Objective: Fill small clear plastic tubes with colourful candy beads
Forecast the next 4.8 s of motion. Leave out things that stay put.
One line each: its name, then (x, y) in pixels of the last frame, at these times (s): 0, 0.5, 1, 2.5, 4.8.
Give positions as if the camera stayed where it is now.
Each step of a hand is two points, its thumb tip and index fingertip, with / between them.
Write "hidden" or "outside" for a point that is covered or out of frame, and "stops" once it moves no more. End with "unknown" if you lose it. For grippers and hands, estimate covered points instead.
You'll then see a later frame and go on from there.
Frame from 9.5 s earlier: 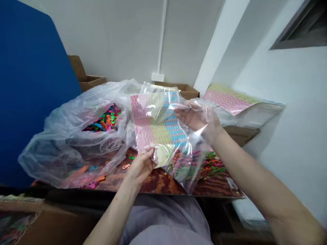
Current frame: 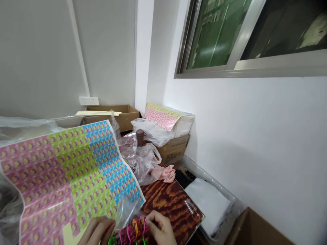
small clear plastic bag: (128, 214) (126, 211) (122, 210) outside outside
bunch of colourful toy candy tubes: (132, 233) (127, 230) (123, 235) outside outside
right hand: (145, 222)/(144, 229) (145, 241)/(135, 211) (137, 210)/(133, 215) outside outside

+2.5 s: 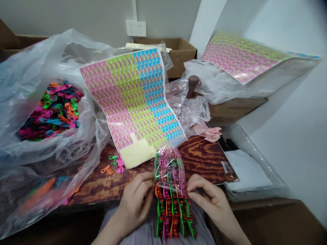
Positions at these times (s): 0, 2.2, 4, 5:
small clear plastic bag: (170, 167) (164, 197) (161, 213) (158, 239)
bunch of colourful toy candy tubes: (173, 201) (164, 221) (157, 237) (153, 239)
left hand: (149, 190)/(156, 187) (141, 221)/(144, 226) unknown
right hand: (188, 190)/(186, 191) outside/(172, 242) (214, 230)/outside (204, 154)/(197, 169)

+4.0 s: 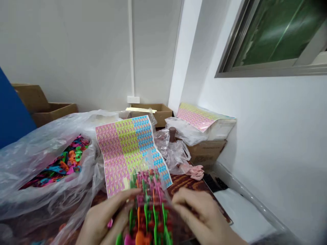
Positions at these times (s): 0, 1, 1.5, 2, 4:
small clear plastic bag: (149, 201) (152, 207) (159, 196) (175, 194) (200, 196)
bunch of colourful toy candy tubes: (147, 214) (150, 208) (151, 193) (171, 198) (196, 195)
partly used pink, green and blue sticker sheet: (130, 153) (130, 153) (130, 153) (130, 153) (132, 163)
right hand: (173, 202)/(173, 215) (163, 163)/(162, 171) (168, 155)/(168, 162) (165, 143)/(166, 150) (225, 189)/(220, 187)

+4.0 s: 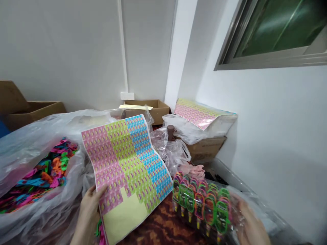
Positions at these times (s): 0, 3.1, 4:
small clear plastic bag: (207, 206) (185, 202) (185, 202)
bunch of colourful toy candy tubes: (202, 204) (182, 199) (182, 199)
partly used pink, green and blue sticker sheet: (128, 170) (196, 115) (196, 115)
right hand: (236, 200)/(229, 195) (238, 191)/(234, 183) (237, 223)/(231, 202)

